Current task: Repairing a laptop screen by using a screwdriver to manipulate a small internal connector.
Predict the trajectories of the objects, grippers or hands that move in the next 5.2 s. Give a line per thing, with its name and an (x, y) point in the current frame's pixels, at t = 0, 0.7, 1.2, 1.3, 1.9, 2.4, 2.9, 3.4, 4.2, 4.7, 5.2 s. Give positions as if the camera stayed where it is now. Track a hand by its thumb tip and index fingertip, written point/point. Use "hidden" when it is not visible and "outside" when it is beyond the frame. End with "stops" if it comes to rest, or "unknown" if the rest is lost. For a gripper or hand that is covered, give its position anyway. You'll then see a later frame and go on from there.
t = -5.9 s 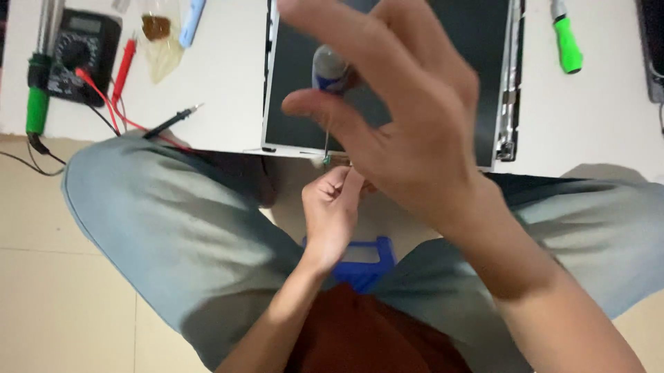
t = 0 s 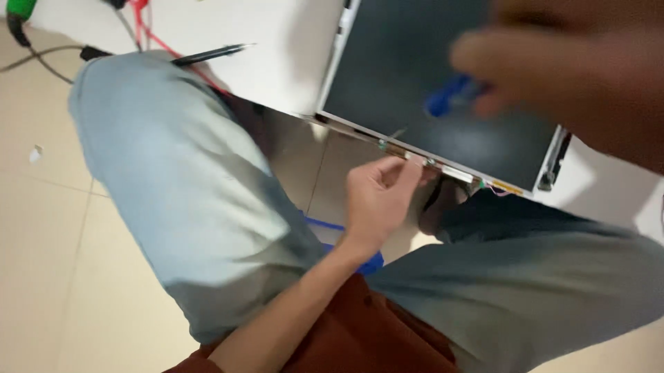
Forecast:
blue-handled screwdriver: (440, 104) (423, 113) (432, 124) (430, 123) (468, 126) (511, 135) (491, 128) (444, 124) (481, 140) (494, 151) (506, 162)
narrow inverter circuit board: (432, 164) (389, 151) (398, 158) (397, 158) (396, 154) (390, 152) (391, 152) (398, 155) (398, 154) (399, 151) (405, 153)
left hand: (420, 160)/(430, 178) (383, 151)/(360, 185) (388, 155)/(388, 172) (388, 155)/(388, 171) (376, 149)/(385, 177) (374, 146)/(359, 186) (373, 148)/(356, 185) (380, 151)/(370, 182) (382, 151)/(376, 180) (380, 149)/(378, 175) (386, 153)/(381, 176)
right hand: (468, 89)/(460, 61) (433, 124)/(428, 80) (446, 139)/(449, 105) (447, 138)/(445, 102) (484, 126)/(499, 122) (536, 115)/(541, 120) (530, 142)/(505, 102) (439, 125)/(473, 112) (484, 134)/(503, 136) unknown

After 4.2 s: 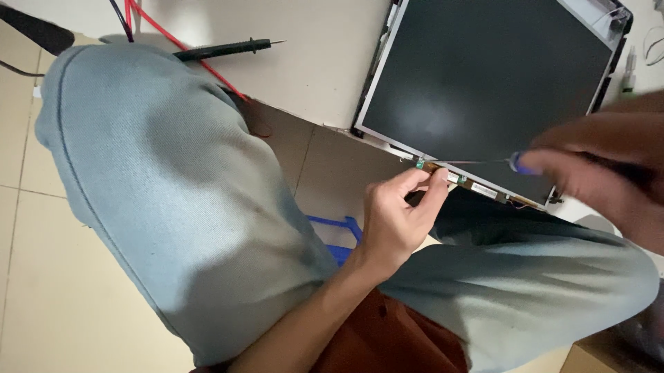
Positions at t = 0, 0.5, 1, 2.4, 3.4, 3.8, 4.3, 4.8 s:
blue-handled screwdriver: (522, 163) (533, 175) (543, 187) hidden (536, 192) (521, 194) (524, 182) (540, 175)

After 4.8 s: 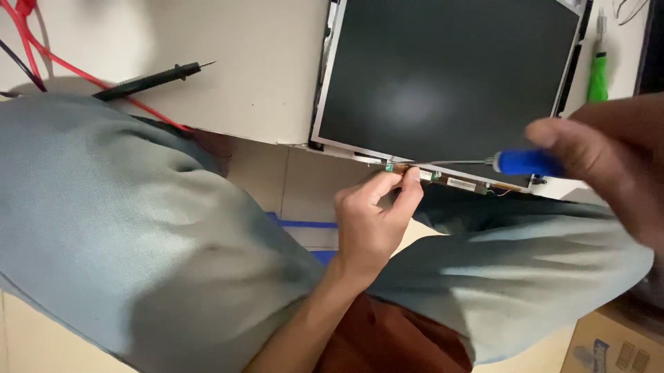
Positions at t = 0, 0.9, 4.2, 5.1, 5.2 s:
blue-handled screwdriver: (511, 162) (532, 171) (483, 180) (488, 176) (489, 175)
left hand: (412, 171)/(394, 208) (411, 173)/(396, 208) (416, 169)/(399, 203) (417, 167)/(413, 192) (418, 167)/(411, 194)
right hand: (531, 132)/(526, 151) (537, 184)/(533, 169) (588, 183)/(600, 155) (511, 163)/(514, 134) (507, 163)/(508, 135)

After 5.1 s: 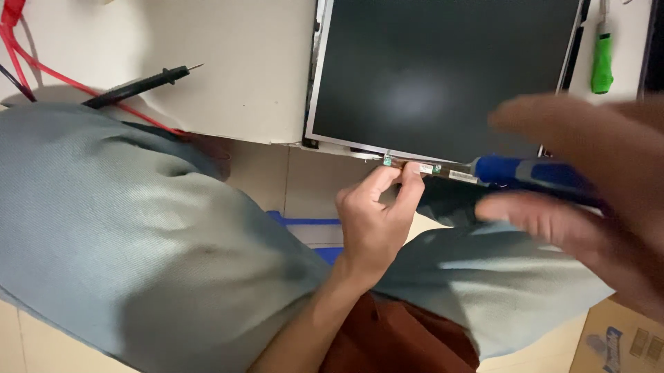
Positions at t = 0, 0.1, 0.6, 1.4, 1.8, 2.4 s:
blue-handled screwdriver: (491, 169) (492, 168) (499, 157) (511, 159) (507, 159) (504, 158)
left hand: (411, 168)/(407, 194) (412, 168)/(405, 195) (413, 171)/(402, 199) (412, 173)/(418, 184) (415, 179)/(411, 177) (396, 183)/(384, 166)
right hand: (515, 155)/(516, 125) (510, 155)/(511, 126) (522, 163)/(520, 150) (550, 184)/(527, 138) (530, 175)/(522, 138) (526, 185)/(519, 131)

